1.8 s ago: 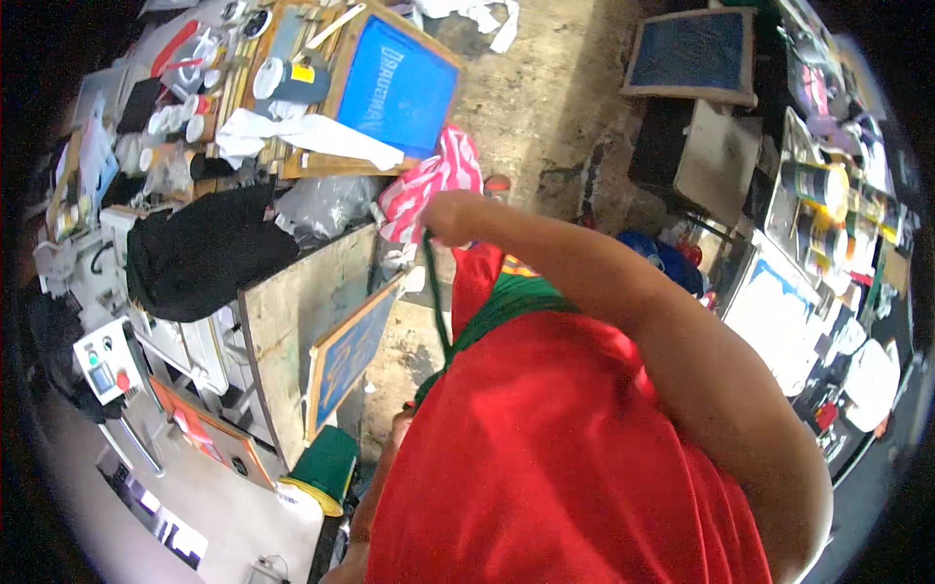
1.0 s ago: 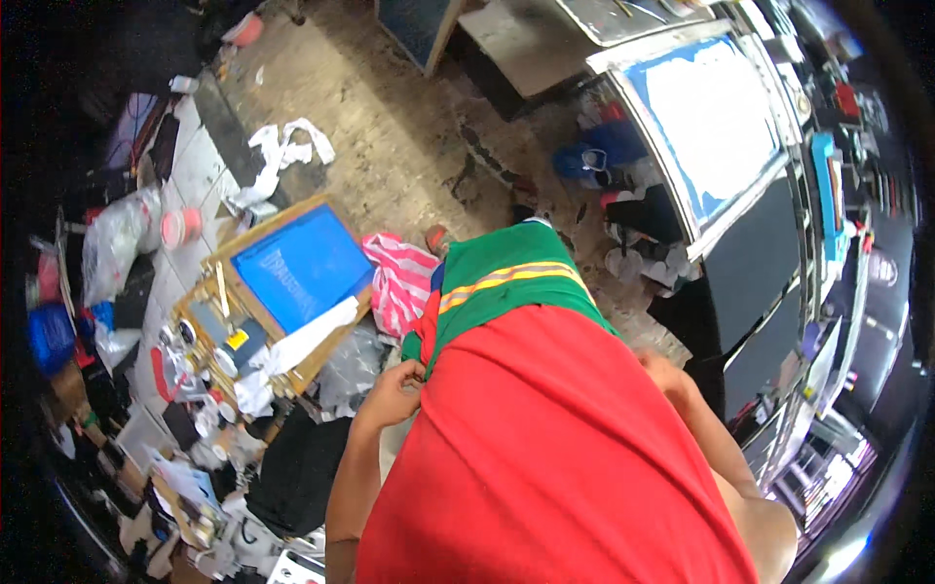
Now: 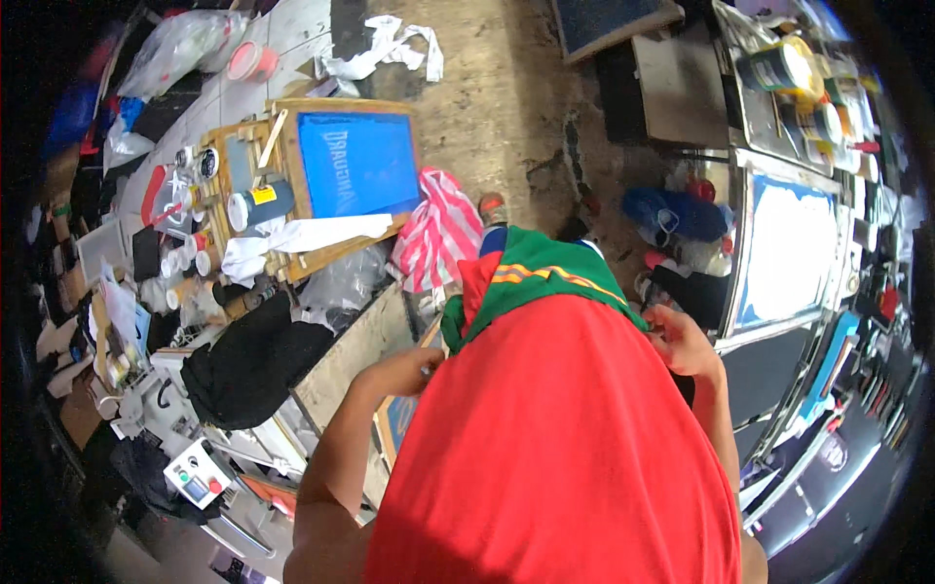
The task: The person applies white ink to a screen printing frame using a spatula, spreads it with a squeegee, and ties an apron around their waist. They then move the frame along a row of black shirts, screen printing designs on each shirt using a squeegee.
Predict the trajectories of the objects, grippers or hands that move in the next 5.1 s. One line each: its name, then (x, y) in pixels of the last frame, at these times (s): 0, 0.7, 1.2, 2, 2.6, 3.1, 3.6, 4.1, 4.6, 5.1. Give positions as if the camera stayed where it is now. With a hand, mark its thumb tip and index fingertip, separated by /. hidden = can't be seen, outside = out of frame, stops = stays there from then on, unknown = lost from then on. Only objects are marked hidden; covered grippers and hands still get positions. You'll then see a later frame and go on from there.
left hand: (440, 369)/(443, 361) (482, 273)/(478, 272) (717, 133)/(719, 117) (727, 160)/(715, 136) (733, 188)/(721, 178) (716, 192)/(714, 191) (687, 186)/(685, 184) (654, 170)/(638, 161) (626, 147)/(617, 143) (753, 198)/(747, 195)
right hand: (643, 334)/(636, 319) (682, 353)/(673, 354) (700, 355)/(697, 358) (704, 349)/(692, 356) (723, 360)/(714, 363) (672, 378)/(659, 369) (715, 354)/(710, 365) (672, 347)/(660, 351) (671, 346)/(655, 347) (745, 332)/(738, 323)

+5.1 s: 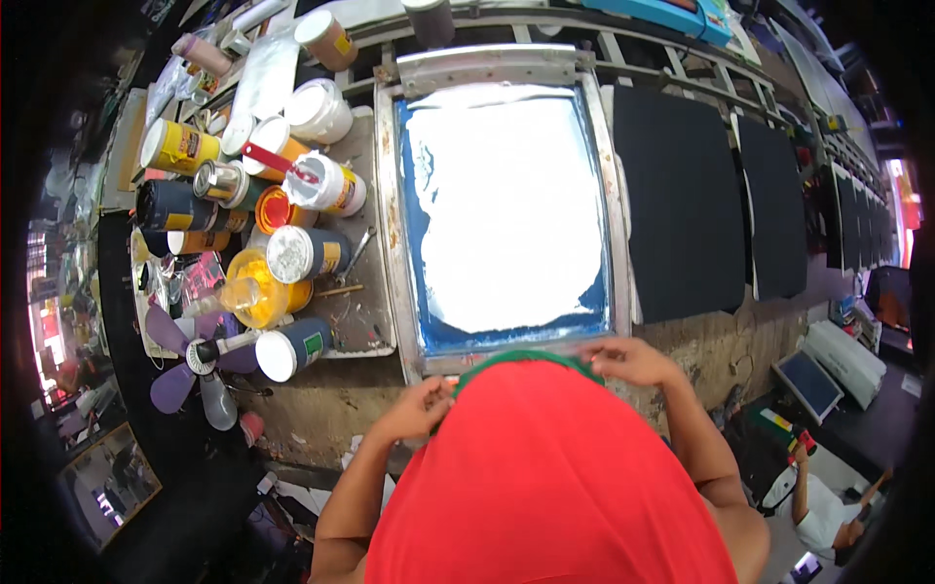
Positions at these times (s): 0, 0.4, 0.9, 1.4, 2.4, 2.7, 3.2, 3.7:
long metal squeegee: (486, 69) (486, 69) (486, 69) (486, 69) (477, 96) (495, 117) (495, 133) (512, 282)
left hand: (447, 399)/(446, 401) (430, 400)/(429, 397) (443, 420)/(447, 412) (402, 327)/(404, 324) (399, 117)/(404, 89) (414, 134)/(418, 108) (408, 151)/(414, 134) (418, 292)/(424, 276)
right hand: (600, 366)/(592, 357) (598, 273)/(599, 270) (594, 388)/(594, 380) (638, 281)/(643, 273) (555, 93)/(544, 76) (573, 122)/(564, 94) (581, 133)/(572, 123) (604, 278)/(594, 262)

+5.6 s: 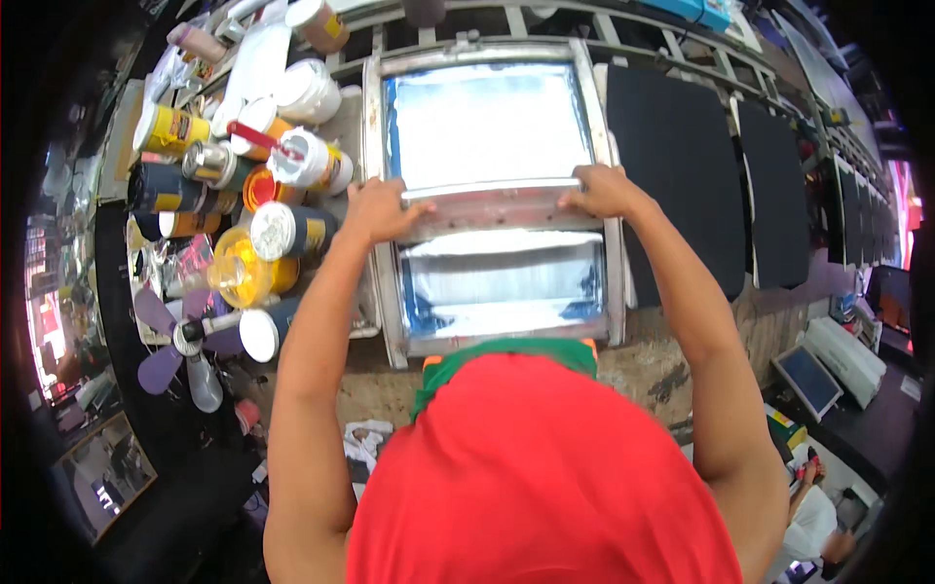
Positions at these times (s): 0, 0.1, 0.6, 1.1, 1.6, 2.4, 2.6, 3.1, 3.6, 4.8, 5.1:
long metal squeegee: (494, 204) (484, 130) (479, 105) (500, 314) (481, 99) (476, 86) (488, 184) (501, 287) (500, 288) (477, 70) (476, 75)
left hand: (432, 213)/(398, 200) (404, 145)/(387, 118) (385, 119)/(395, 107) (406, 327)/(414, 300) (392, 106)/(401, 94) (394, 101)/(401, 85) (396, 199)/(401, 178) (433, 301)/(411, 278) (447, 287)/(414, 276) (395, 82)/(397, 59) (393, 87)/(398, 66)
right hand: (562, 206)/(580, 187) (564, 135)/(570, 113) (569, 105)/(561, 95) (592, 307)/(584, 291) (572, 95)/(563, 85) (561, 84)/(554, 75) (578, 182)/(570, 165) (574, 291)/(588, 264) (556, 282)/(583, 264) (541, 77)/(554, 50) (558, 80)/(554, 61)

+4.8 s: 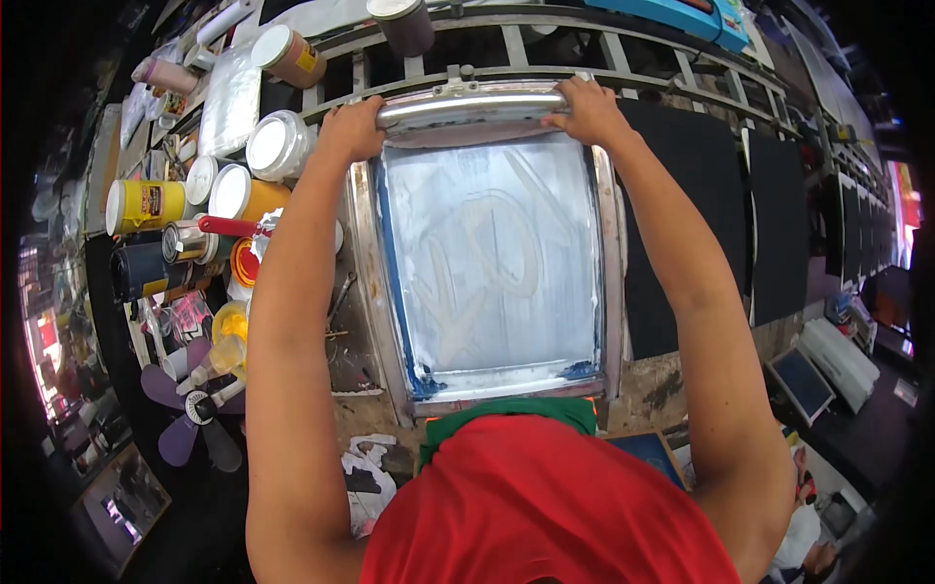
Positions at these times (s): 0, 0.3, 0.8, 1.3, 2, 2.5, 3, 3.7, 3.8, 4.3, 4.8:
metal screen printing frame with blue mesh: (488, 251) (488, 251) (488, 251) (488, 251) (616, 241) (658, 228) stops
long metal squeegee: (472, 112) (471, 116) (489, 275) (490, 320) (581, 229) (670, 226) (681, 228) (686, 230) (700, 230) (669, 127) (683, 344)
left hand: (380, 129)/(381, 100) (378, 134)/(382, 106) (390, 293)/(402, 268) (415, 375)/(400, 359) (555, 325)/(529, 311) (651, 301)/(613, 297) (661, 298)/(625, 294) (655, 296)/(619, 290) (657, 286)/(630, 272) (602, 121)/(603, 101) (622, 361)/(626, 336)
right hand: (544, 119)/(558, 85) (562, 121)/(558, 96) (586, 271)/(581, 259) (627, 340)/(653, 322) (712, 316)/(697, 321) (742, 284)/(728, 293) (754, 286)/(740, 292) (754, 272)/(762, 256) (765, 249)/(782, 220) (722, 138)/(713, 125) (733, 336)/(726, 321)

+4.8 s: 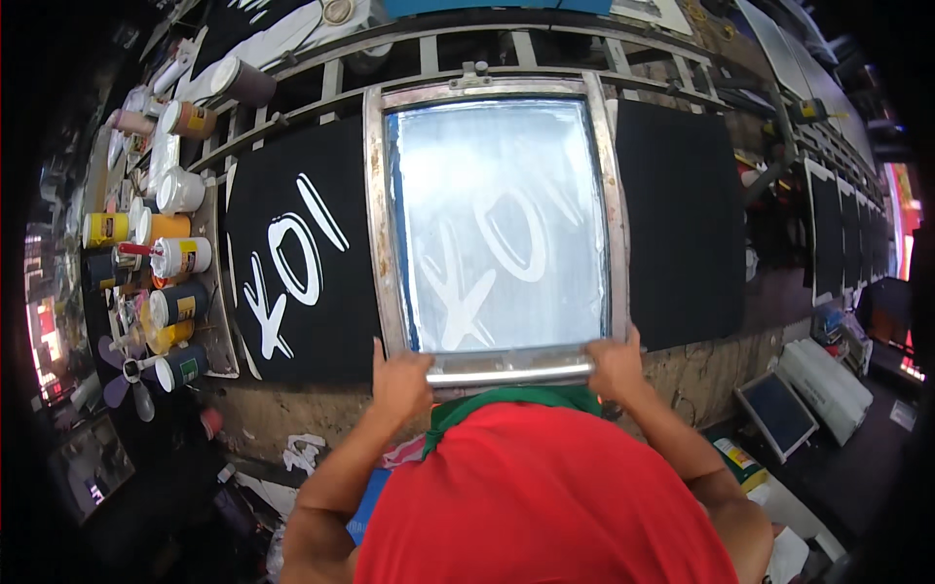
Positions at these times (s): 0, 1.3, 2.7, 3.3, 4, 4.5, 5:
long metal squeegee: (508, 368) (487, 143) (505, 339) (505, 345) (486, 118) stops
left hand: (420, 378)/(428, 352) (391, 156)/(402, 135) (416, 347)/(420, 325) (448, 352)/(422, 334) (402, 138)/(394, 113) (396, 123)/(400, 96) (396, 123)/(408, 100)
right hand: (598, 364)/(587, 344) (581, 142)/(574, 131) (596, 333)/(587, 314) (571, 343)/(588, 320) (555, 128)/(577, 105) (571, 117)/(570, 89) (570, 107)/(562, 92)

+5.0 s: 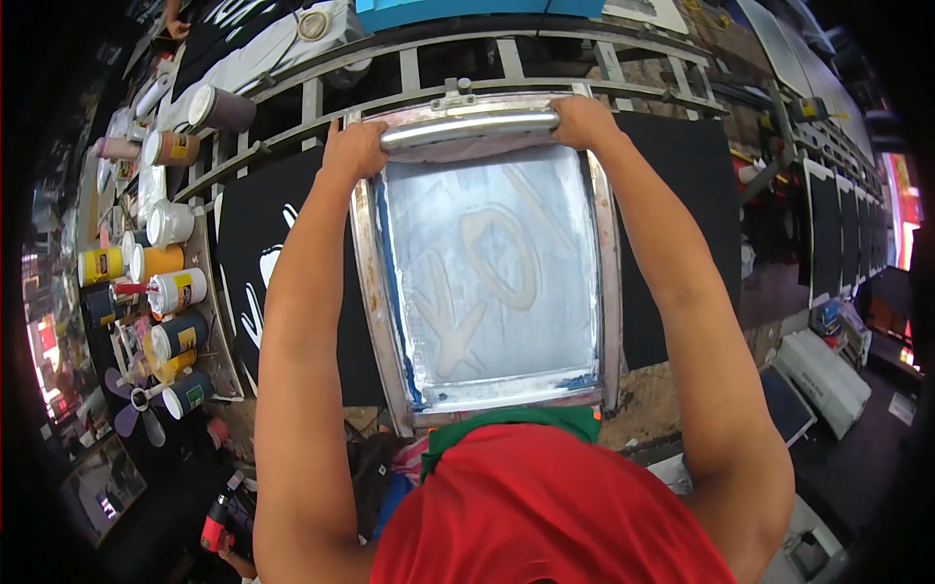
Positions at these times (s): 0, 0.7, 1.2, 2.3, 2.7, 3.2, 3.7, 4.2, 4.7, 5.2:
metal screen printing frame with blue mesh: (489, 260) (489, 260) (498, 258) (657, 233) stops
long metal squeegee: (470, 131) (506, 398) (457, 274) (678, 253) (671, 249) (674, 141) (684, 342) (671, 145) (686, 359) (669, 142)
left hand: (379, 149)/(390, 123) (422, 410)/(429, 390) (421, 348)/(400, 344) (651, 309)/(614, 305) (645, 312)/(610, 304) (610, 141)/(621, 121) (624, 356)/(630, 338) (605, 143)/(607, 125) (622, 372)/(636, 350) (603, 144)/(604, 123)
right hand: (560, 122)/(551, 105) (592, 390)/(590, 372) (625, 319)/(613, 328) (745, 294)/(728, 302) (743, 289)/(743, 283) (726, 155)/(717, 143) (730, 333)/(724, 317) (725, 156)/(714, 142) (731, 341)/(730, 331) (724, 153)/(714, 141)

